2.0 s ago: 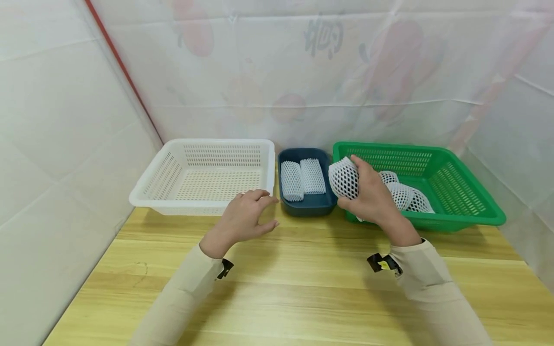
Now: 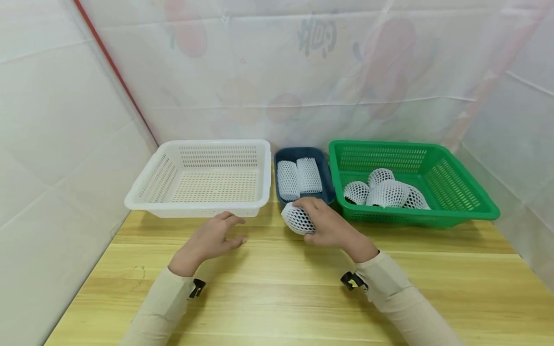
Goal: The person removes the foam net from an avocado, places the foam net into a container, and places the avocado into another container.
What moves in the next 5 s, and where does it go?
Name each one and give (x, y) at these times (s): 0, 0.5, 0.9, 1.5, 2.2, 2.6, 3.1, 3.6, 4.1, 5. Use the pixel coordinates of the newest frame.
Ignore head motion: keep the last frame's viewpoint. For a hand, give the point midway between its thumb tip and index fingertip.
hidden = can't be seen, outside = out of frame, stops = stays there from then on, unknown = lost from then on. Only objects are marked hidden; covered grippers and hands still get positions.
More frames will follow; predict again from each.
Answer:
dark green avocado: (299, 218) (293, 223) stops
white foam net: (299, 218) (293, 223) (289, 227) (291, 225) (296, 225) stops
left hand: (247, 233) (238, 233) (235, 233) (237, 233) (261, 235) (268, 233) (274, 224) (277, 226) (282, 228) (282, 233)
right hand: (305, 222) (297, 228) (293, 232) (296, 228) (309, 229) (316, 230) stops

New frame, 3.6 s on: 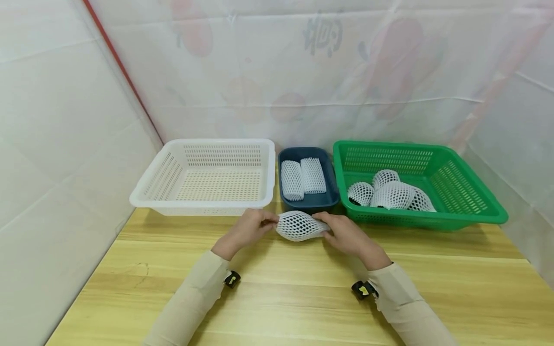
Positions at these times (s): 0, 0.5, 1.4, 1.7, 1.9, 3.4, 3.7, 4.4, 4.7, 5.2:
dark green avocado: (296, 226) (295, 226) (295, 227) (292, 227) (291, 227) (290, 230) (290, 227) (290, 228) (289, 230) (284, 231)
left hand: (280, 226) (285, 228) (285, 233) (283, 231) (285, 231) (286, 232) (289, 230) (291, 233) (290, 235) (284, 236)
right hand: (322, 226) (321, 226) (322, 227) (327, 227) (328, 228) (334, 229) (321, 229) (314, 232) (316, 233) (325, 232)

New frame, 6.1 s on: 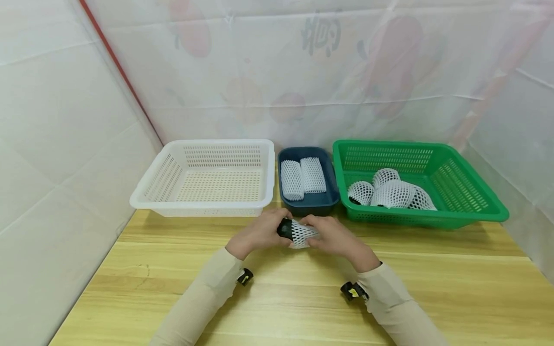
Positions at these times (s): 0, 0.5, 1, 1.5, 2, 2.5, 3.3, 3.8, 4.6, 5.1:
dark green avocado: (289, 230) (288, 230) (279, 233) (276, 234) (265, 235) (253, 232) (239, 232) (235, 231) (234, 226) (234, 209)
white foam net: (302, 234) (304, 235) (318, 235) (316, 231) (322, 211) (317, 197) (308, 174) (304, 174) stops
left hand: (296, 234) (295, 235) (284, 236) (281, 237) (270, 238) (258, 235) (244, 235) (239, 234) (239, 228) (236, 213)
right hand: (307, 235) (309, 235) (326, 234) (320, 230) (323, 204) (320, 187) (317, 159) (320, 157) (313, 177) (299, 188)

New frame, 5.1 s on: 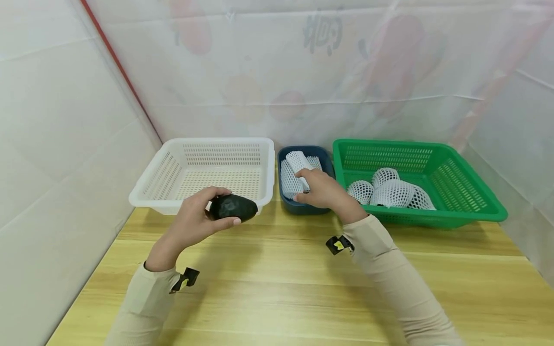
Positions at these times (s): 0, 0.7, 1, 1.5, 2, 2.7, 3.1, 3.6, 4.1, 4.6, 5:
dark green avocado: (234, 208) (230, 193) (230, 189) (224, 187) (195, 168) stops
left hand: (236, 211) (232, 194) (233, 189) (232, 181) (241, 185) (263, 194) (274, 194) (287, 198) (299, 204) (310, 210) (316, 215)
right hand: (298, 187) (279, 196) (272, 195) (270, 192) (280, 192) (311, 190) (327, 189) (343, 185) (358, 185) (372, 184) (381, 184)

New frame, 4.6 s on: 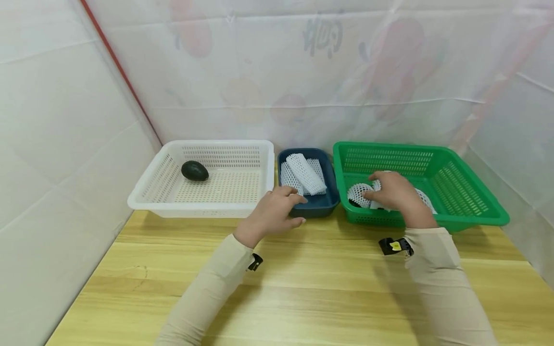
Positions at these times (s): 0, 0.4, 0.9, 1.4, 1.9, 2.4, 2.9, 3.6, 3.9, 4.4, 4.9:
avocado in white foam net: (396, 199) (396, 199) (384, 200) (385, 197) (387, 198) (387, 189) (384, 188) (363, 194) (351, 198) (337, 206) (319, 216)
left hand: (309, 214) (316, 219) (325, 229) (326, 241) (326, 242) (325, 227) (316, 227) (297, 229) (292, 232) (282, 236) (273, 237)
right hand: (372, 187) (381, 187) (387, 191) (383, 193) (384, 195) (385, 180) (384, 177) (363, 183) (354, 187) (336, 194) (317, 206)

